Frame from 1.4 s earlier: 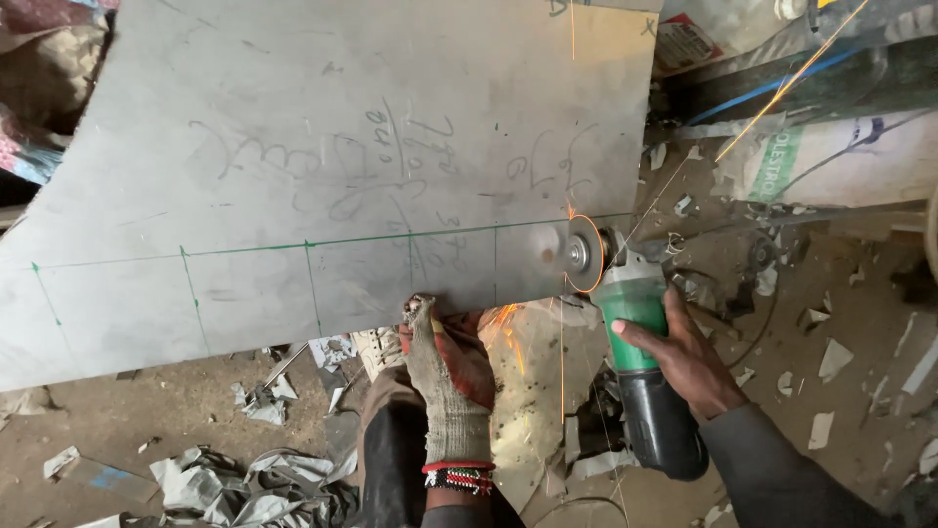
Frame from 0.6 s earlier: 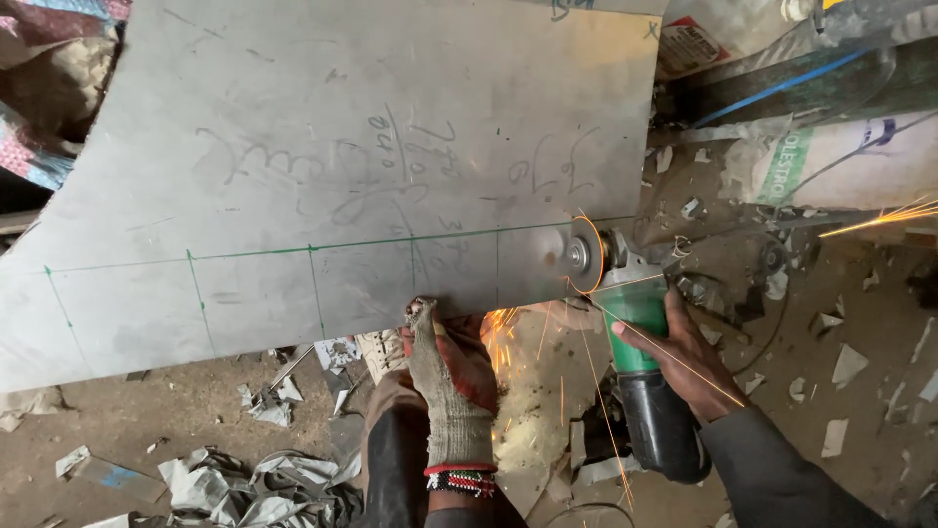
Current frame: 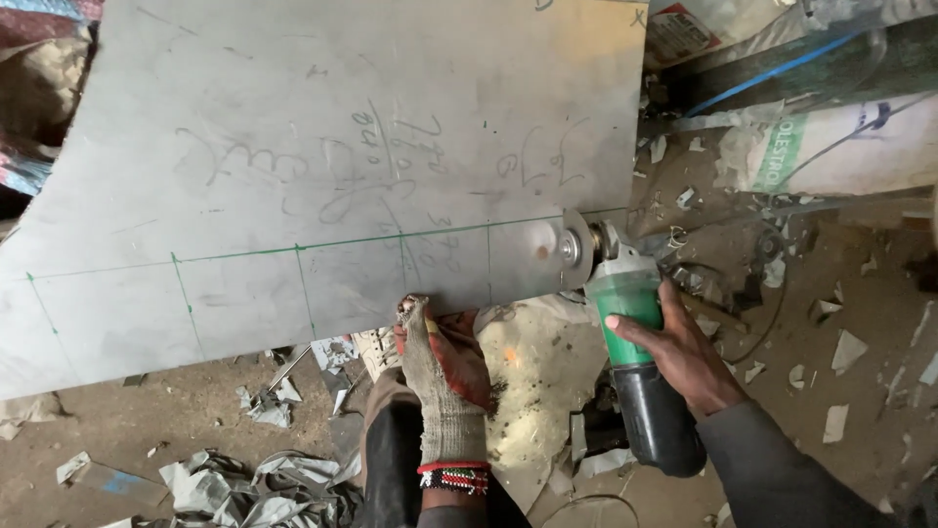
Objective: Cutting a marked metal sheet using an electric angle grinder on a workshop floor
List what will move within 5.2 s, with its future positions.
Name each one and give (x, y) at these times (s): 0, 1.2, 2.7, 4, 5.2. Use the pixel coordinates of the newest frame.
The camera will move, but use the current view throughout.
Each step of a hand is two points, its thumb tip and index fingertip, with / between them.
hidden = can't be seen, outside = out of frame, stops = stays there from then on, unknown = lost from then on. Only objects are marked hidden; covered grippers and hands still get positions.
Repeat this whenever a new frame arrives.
green and black angle grinder: (635, 340) (575, 442) (565, 434) (580, 445) (565, 460)
marked grey metal sheet: (349, 172) (324, 165) (336, 158) (338, 160) (338, 178)
left hand: (423, 313)/(407, 303) (355, 312)/(359, 309) (334, 314)/(354, 297) (338, 299)/(353, 286) (345, 311)/(347, 291)
right hand: (612, 320)/(667, 280) (556, 418)/(606, 367) (538, 418)/(582, 338) (562, 426)/(615, 351) (542, 437)/(583, 360)

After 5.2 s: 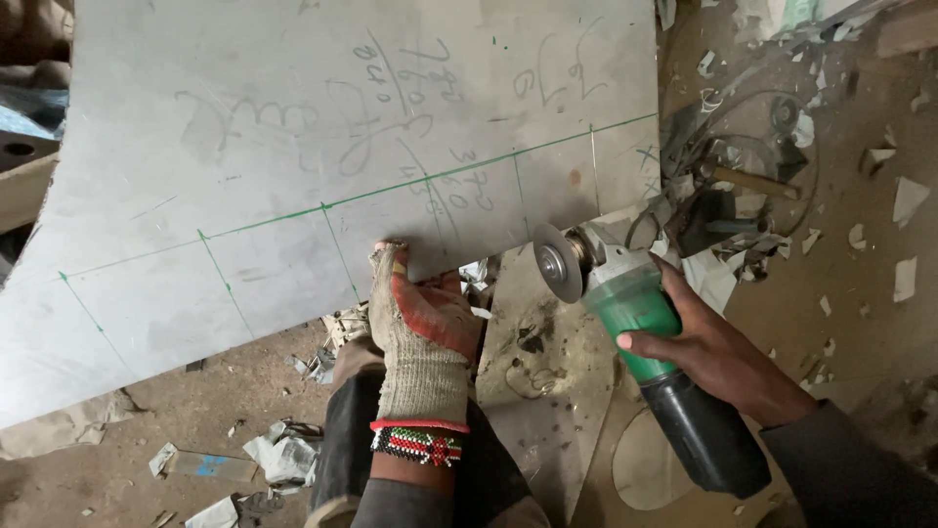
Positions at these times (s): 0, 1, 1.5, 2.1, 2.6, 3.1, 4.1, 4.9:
green and black angle grinder: (651, 348) (643, 355) (636, 348) (630, 344) (637, 331) (636, 316) (634, 291) (630, 270)
marked grey metal sheet: (352, 125) (362, 162) (361, 160) (359, 160) (356, 144) (354, 136) (352, 129) (350, 129)
left hand: (396, 258)/(391, 241) (400, 254)/(410, 236) (405, 258)/(407, 245) (403, 257)/(410, 240) (404, 254)/(411, 235) (401, 257)/(401, 243) (403, 263)/(402, 256) (397, 258)/(399, 244)
right hand: (625, 329)/(646, 251) (616, 337)/(629, 259) (609, 331)/(623, 256) (605, 329)/(621, 255) (610, 316)/(643, 256) (609, 299)/(641, 233) (612, 275)/(658, 214) (604, 253)/(658, 191)

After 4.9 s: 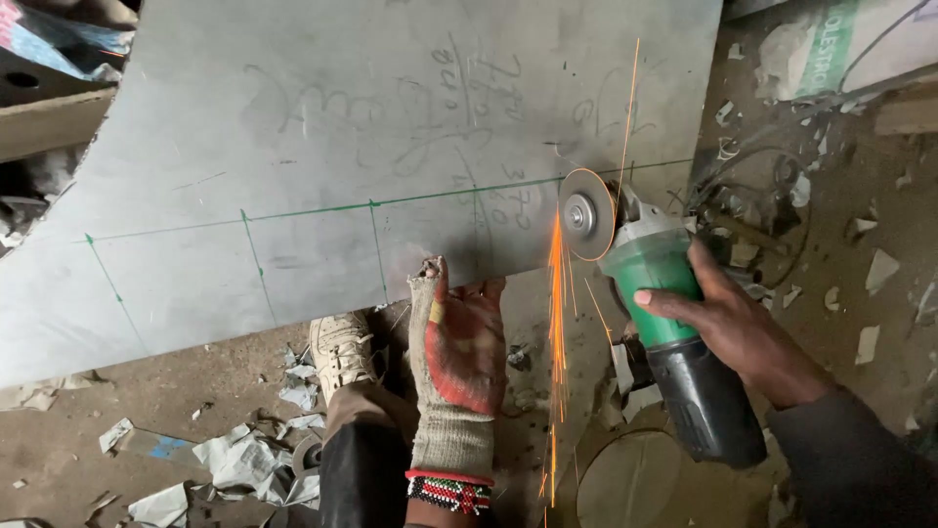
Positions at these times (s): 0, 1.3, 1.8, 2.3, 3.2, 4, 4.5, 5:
green and black angle grinder: (665, 311) (660, 348) (650, 378) (643, 383) (649, 365) (644, 372) (643, 378) (640, 379)
left hand: (440, 266)/(443, 252) (440, 273)/(438, 259) (438, 266)/(443, 246) (440, 267)/(430, 277) (435, 265)/(442, 242) (433, 302)/(442, 249) (432, 309)/(441, 255) (429, 324)/(438, 261)
right hand: (648, 292)/(699, 237) (641, 332)/(676, 271) (628, 365)/(645, 294) (619, 368)/(629, 310) (626, 346)/(644, 283) (622, 354)/(632, 312) (620, 358)/(650, 286) (617, 360)/(650, 281)

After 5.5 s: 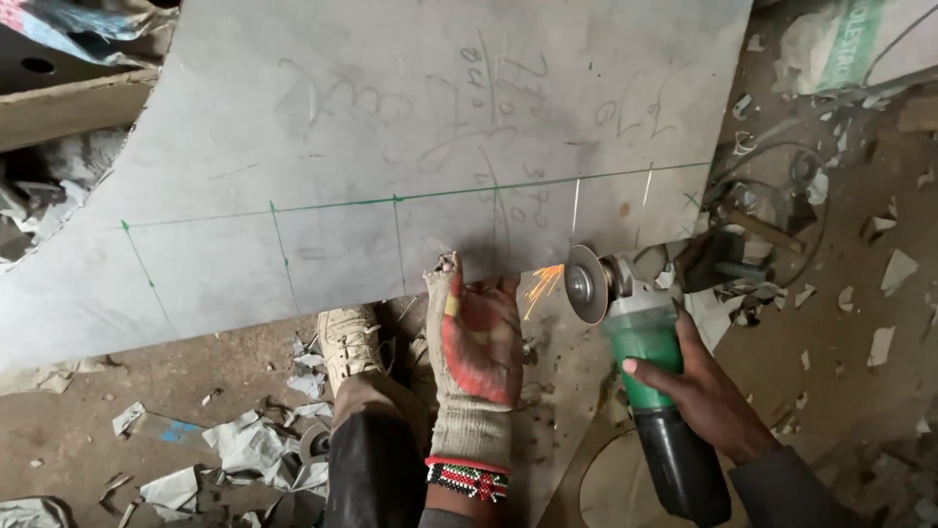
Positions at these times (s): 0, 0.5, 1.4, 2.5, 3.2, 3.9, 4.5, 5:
green and black angle grinder: (652, 380) (663, 362) (668, 327) (669, 338) (653, 368) (651, 366) (657, 342) (652, 353)
left hand: (457, 268)/(452, 258) (453, 274)/(460, 249) (448, 261)/(454, 242) (456, 262)/(462, 240) (457, 266)/(466, 243) (457, 261)/(456, 269) (450, 263)/(457, 241) (455, 267)/(455, 242)
right hand: (635, 358)/(667, 300) (644, 341)/(663, 276) (645, 307)/(691, 242) (628, 318)/(681, 253) (631, 350)/(674, 268) (634, 348)/(658, 289) (625, 318)/(666, 257) (635, 333)/(660, 269)

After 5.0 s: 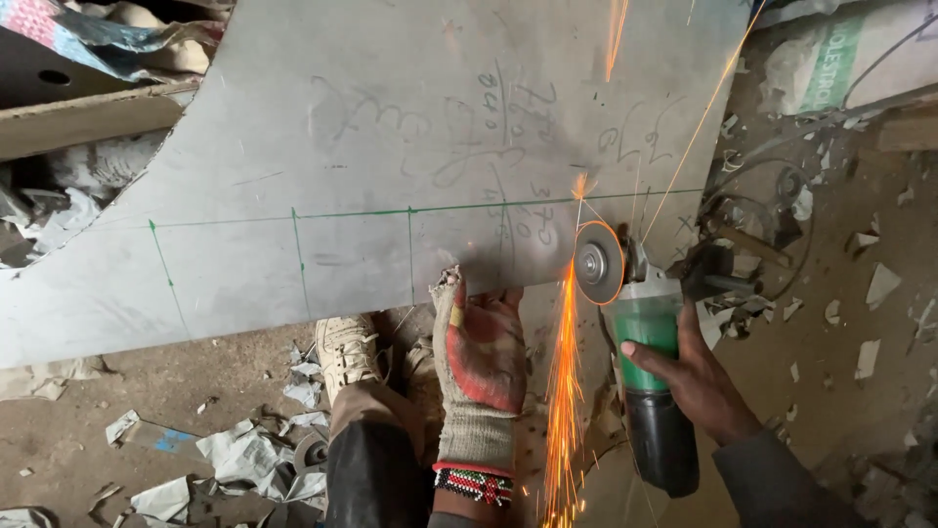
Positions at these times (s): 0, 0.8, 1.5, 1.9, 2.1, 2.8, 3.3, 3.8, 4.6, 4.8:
green and black angle grinder: (646, 362) (642, 369) (640, 366) (649, 350) (654, 342) (653, 327) (648, 347) (647, 356) (654, 336) (653, 329)
left hand: (460, 279)/(460, 255) (459, 274)/(459, 261) (457, 275)/(463, 256) (450, 270)/(452, 251) (455, 269)/(460, 250) (447, 272)/(463, 253) (453, 306)/(461, 262) (444, 308)/(459, 265) (449, 284)/(458, 257) (453, 284)/(460, 261)
right hand: (631, 343)/(654, 281) (625, 354)/(642, 300) (614, 351)/(649, 292) (618, 338)/(650, 278) (622, 323)/(659, 266) (615, 299)/(671, 243) (624, 331)/(653, 275) (612, 338)/(649, 288) (619, 315)/(654, 262) (619, 310)/(664, 253)

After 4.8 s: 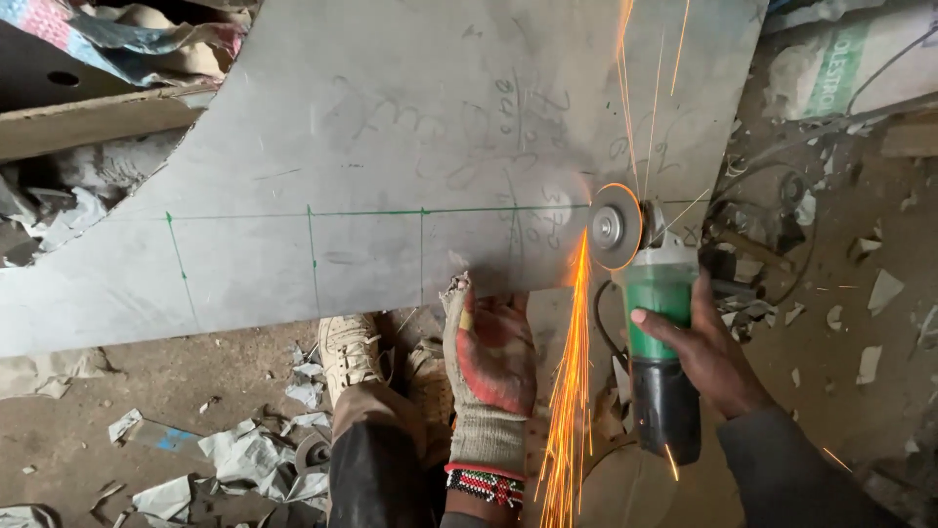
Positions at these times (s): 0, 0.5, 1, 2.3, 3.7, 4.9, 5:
green and black angle grinder: (660, 331) (655, 346) (659, 325) (655, 334) (696, 411) (645, 414) (644, 412)
marked grey metal sheet: (471, 145) (475, 142) (471, 144) (478, 143) (520, 141) stops
left hand: (460, 284)/(467, 262) (462, 281)/(466, 261) (463, 293)/(471, 269) (473, 314)/(477, 274) (508, 288)/(508, 293) (490, 282)/(477, 297) (491, 282)/(478, 297)
right hand: (626, 313)/(671, 256) (621, 328)/(659, 276) (619, 313)/(661, 264) (617, 320)/(662, 266) (697, 387)/(728, 329) (637, 395)/(666, 334) (634, 391)/(657, 326)

